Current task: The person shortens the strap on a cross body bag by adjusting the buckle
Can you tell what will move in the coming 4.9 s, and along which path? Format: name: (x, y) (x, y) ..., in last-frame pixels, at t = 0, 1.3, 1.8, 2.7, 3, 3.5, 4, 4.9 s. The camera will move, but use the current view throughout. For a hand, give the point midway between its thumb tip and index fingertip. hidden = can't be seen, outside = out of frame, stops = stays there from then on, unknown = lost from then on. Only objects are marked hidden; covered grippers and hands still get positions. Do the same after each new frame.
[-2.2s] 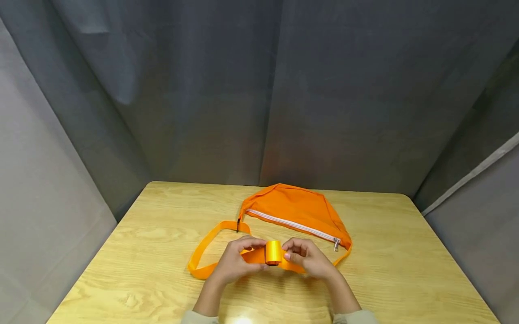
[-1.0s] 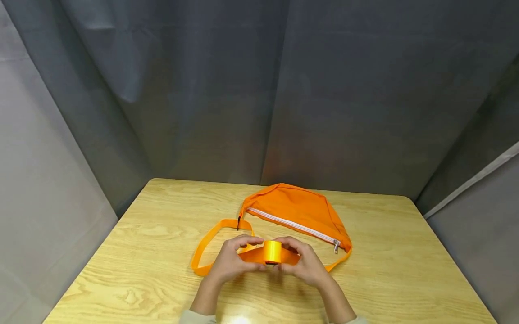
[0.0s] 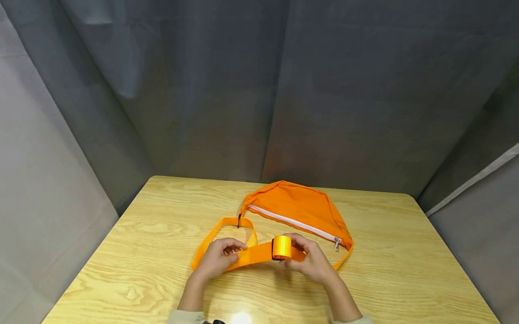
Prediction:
left hand: (251, 250) (268, 250) (261, 254) (278, 246) (276, 244) (275, 244) (272, 246) (265, 243)

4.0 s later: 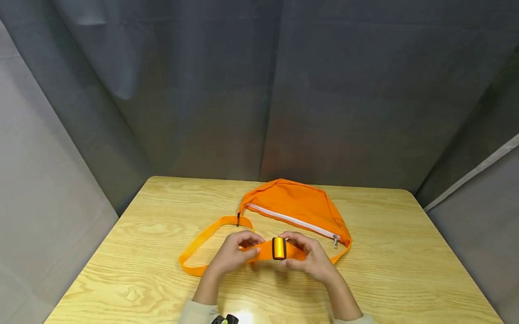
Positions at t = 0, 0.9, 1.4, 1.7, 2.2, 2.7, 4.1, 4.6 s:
left hand: (271, 244) (264, 242) (280, 247) stops
right hand: (288, 247) (289, 247) (284, 247) (287, 247) (293, 248) (295, 247) (301, 249) (297, 247)

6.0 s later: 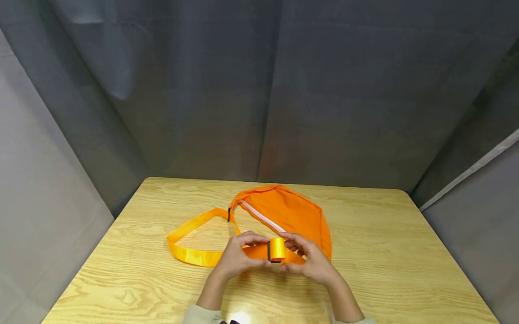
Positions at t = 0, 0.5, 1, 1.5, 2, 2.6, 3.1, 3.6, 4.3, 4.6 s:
left hand: (278, 250) (278, 250) (274, 249) (269, 249) (265, 248) (256, 249) (266, 246) (270, 244) stops

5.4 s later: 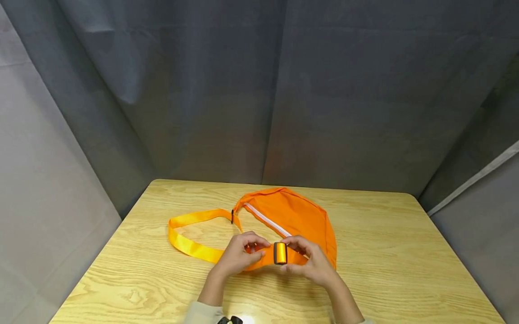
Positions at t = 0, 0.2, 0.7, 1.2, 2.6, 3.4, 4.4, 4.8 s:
left hand: (274, 247) (268, 247) (265, 246) (275, 256) (277, 258) stops
right hand: (290, 252) (291, 253) (290, 254) (284, 257) (297, 255) (300, 255) (298, 256) (293, 253)

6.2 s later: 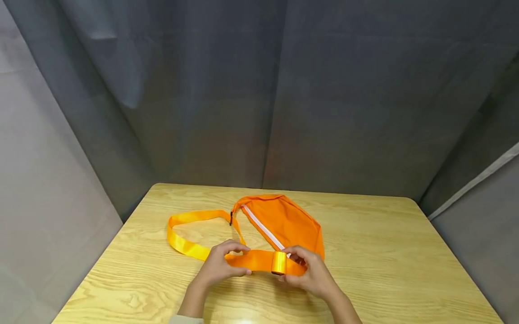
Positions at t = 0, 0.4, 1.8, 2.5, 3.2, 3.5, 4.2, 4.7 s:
left hand: (258, 259) (262, 257) (243, 257) (268, 255) (254, 256) (265, 256) (275, 253) (261, 250)

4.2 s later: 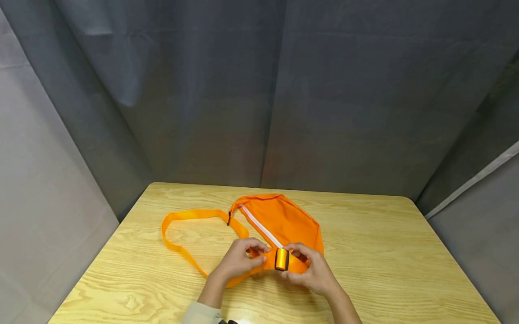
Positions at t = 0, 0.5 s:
left hand: (275, 253) (260, 250)

